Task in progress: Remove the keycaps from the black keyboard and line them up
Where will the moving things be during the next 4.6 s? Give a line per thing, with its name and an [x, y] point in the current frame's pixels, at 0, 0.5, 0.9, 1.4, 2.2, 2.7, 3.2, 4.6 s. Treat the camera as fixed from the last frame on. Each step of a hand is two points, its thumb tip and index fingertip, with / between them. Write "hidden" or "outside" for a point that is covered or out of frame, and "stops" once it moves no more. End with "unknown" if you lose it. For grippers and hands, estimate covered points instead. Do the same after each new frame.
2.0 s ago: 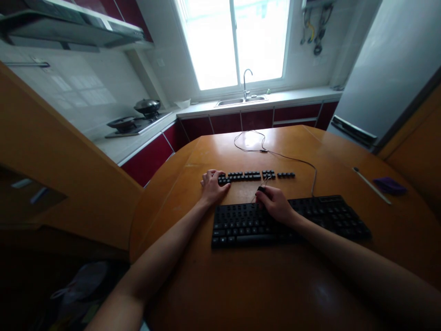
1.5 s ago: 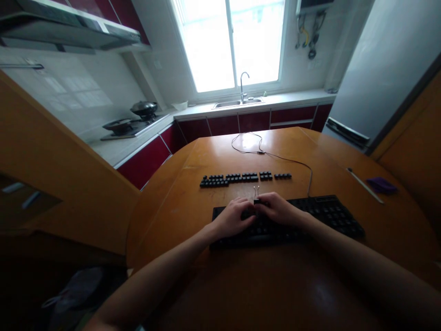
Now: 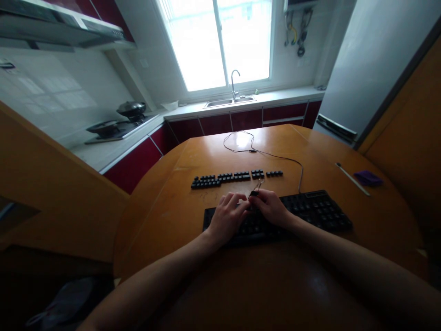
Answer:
wire keycap puller with black handle: [254, 194] [255, 193] [255, 193] [255, 193] [255, 193] [255, 193] [255, 193] [252, 207]
black keycap: [248, 203] [241, 197] [224, 186] stops
left hand: [246, 211]/[251, 205] [241, 201]/[241, 196] [226, 189]/[225, 186] [226, 186]/[224, 184] [226, 186]/[224, 183] [225, 186]/[223, 181] [224, 186]/[223, 181] [258, 223]/[257, 217]
right hand: [250, 198]/[253, 205] [249, 197]/[252, 206] [248, 197]/[251, 207] [249, 196]/[252, 206] [249, 197]/[252, 206] [250, 197]/[252, 206] [250, 197]/[252, 206] [252, 214]/[249, 215]

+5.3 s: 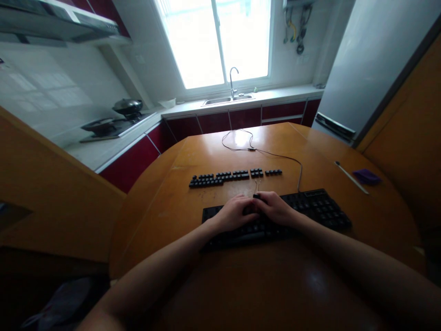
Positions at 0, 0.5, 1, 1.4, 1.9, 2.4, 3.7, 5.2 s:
wire keycap puller with black handle: [256, 196] [257, 192] [261, 189] [263, 187] [261, 188] [266, 183] stops
black keycap: hidden hidden [253, 201] [254, 198] [255, 199] [257, 198] [226, 182] [226, 182]
left hand: [258, 216]/[256, 212] [259, 214]/[257, 213] [253, 204]/[254, 200] [253, 204]/[258, 199] [255, 205]/[258, 200] [256, 207]/[258, 201] [229, 184]/[227, 183] [227, 177]/[228, 176]
right hand: [251, 201]/[254, 209] [253, 195]/[258, 204] [256, 193]/[258, 200] [257, 190]/[261, 199] [256, 192]/[261, 202] [259, 186]/[260, 197] stops

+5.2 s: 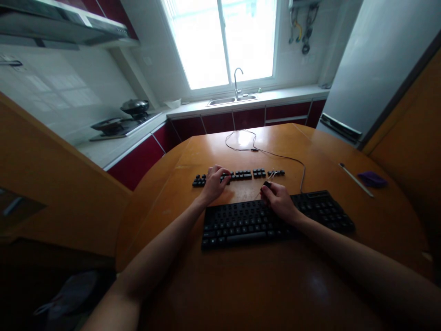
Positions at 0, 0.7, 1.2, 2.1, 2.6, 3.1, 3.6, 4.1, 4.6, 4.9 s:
wire keycap puller with black handle: [267, 185] [261, 199] [261, 199] [265, 190] [268, 187] stops
black keycap: hidden hidden hidden [258, 201] [260, 198] [258, 197] [238, 173] [233, 182] stops
left hand: [230, 177]/[230, 176] [256, 213]/[261, 213] [265, 217]/[262, 213] [260, 206]/[260, 203] [258, 205]/[262, 199] [257, 206]/[263, 201] [239, 175]/[238, 172] [235, 184]/[234, 180] stops
right hand: [261, 186]/[262, 195] [261, 204]/[262, 209] [259, 206]/[260, 209] [261, 195]/[263, 200] [261, 191]/[264, 199] [261, 190]/[263, 199] [262, 186]/[262, 196] stops

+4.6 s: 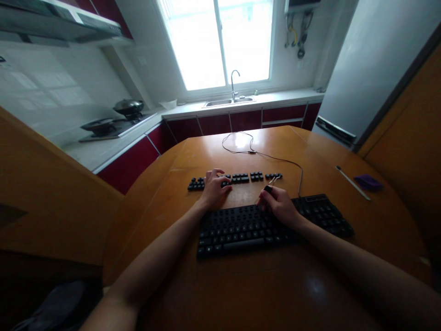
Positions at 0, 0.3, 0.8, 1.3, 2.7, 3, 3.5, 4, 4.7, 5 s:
wire keycap puller with black handle: [269, 189] [268, 189] [270, 188] [267, 198] [263, 196] [266, 194] [270, 189] stops
black keycap: hidden hidden hidden hidden hidden hidden [261, 200] [253, 190] [236, 188] [235, 187]
left hand: [230, 187]/[230, 183] [230, 187]/[229, 183] [236, 187]/[236, 175] [269, 224]/[266, 214] [267, 217]/[263, 215] [266, 214]/[264, 211] [260, 205]/[262, 200] [259, 198]/[258, 192] [238, 191]/[236, 184] [236, 188]/[235, 185]
right hand: [260, 191]/[261, 200] [260, 191]/[261, 200] [262, 190]/[264, 198] [264, 206]/[265, 212] [260, 203]/[265, 211] [262, 199]/[266, 206] [263, 192]/[264, 200] [264, 188]/[264, 197] stops

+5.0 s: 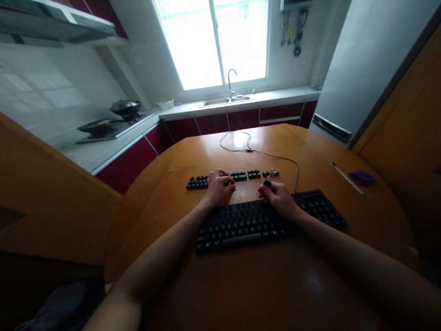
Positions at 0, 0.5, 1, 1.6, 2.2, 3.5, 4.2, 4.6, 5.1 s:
black keycap: hidden hidden hidden hidden hidden [261, 196] [259, 195] [239, 179] [236, 182]
left hand: [234, 186]/[233, 183] [232, 185]/[231, 179] [232, 184]/[232, 178] [231, 184]/[232, 180] [257, 202]/[260, 199] [262, 202]/[262, 198] [261, 203]/[264, 197] [240, 180]/[239, 178] [237, 184]/[237, 180]
right hand: [260, 185]/[260, 193] [260, 186]/[259, 193] [260, 186]/[259, 193] [260, 186]/[259, 193] [263, 194]/[265, 200] [262, 185]/[264, 194] stops

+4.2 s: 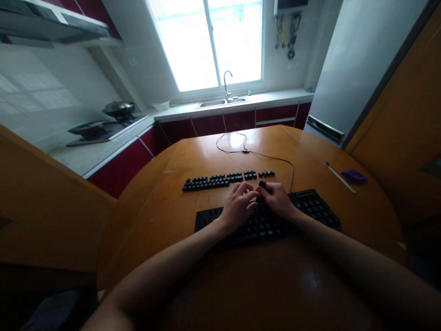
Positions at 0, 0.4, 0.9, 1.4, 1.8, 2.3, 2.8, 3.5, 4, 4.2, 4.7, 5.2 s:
black keycap: [255, 196] [235, 180] [233, 184] [232, 183] [234, 186] [233, 185] stops
left hand: [257, 203]/[260, 198] [236, 182]/[236, 179] [234, 186]/[233, 182] [233, 185]/[232, 181] [235, 186]/[234, 184] [234, 188]/[232, 182] [232, 187]/[229, 180] [231, 184]/[227, 179] [231, 185]/[227, 180] [229, 186]/[227, 179] [227, 184]/[225, 178] [228, 182]/[225, 174]
right hand: [256, 188]/[261, 198] [256, 185]/[257, 194] [257, 185]/[257, 194] [257, 185]/[257, 194] [257, 186]/[257, 194] [256, 185]/[257, 194] [257, 186]/[257, 194] [257, 185]/[257, 194] [256, 185]/[257, 194] [257, 185]/[257, 194] [257, 185]/[257, 194] [259, 182]/[258, 189]

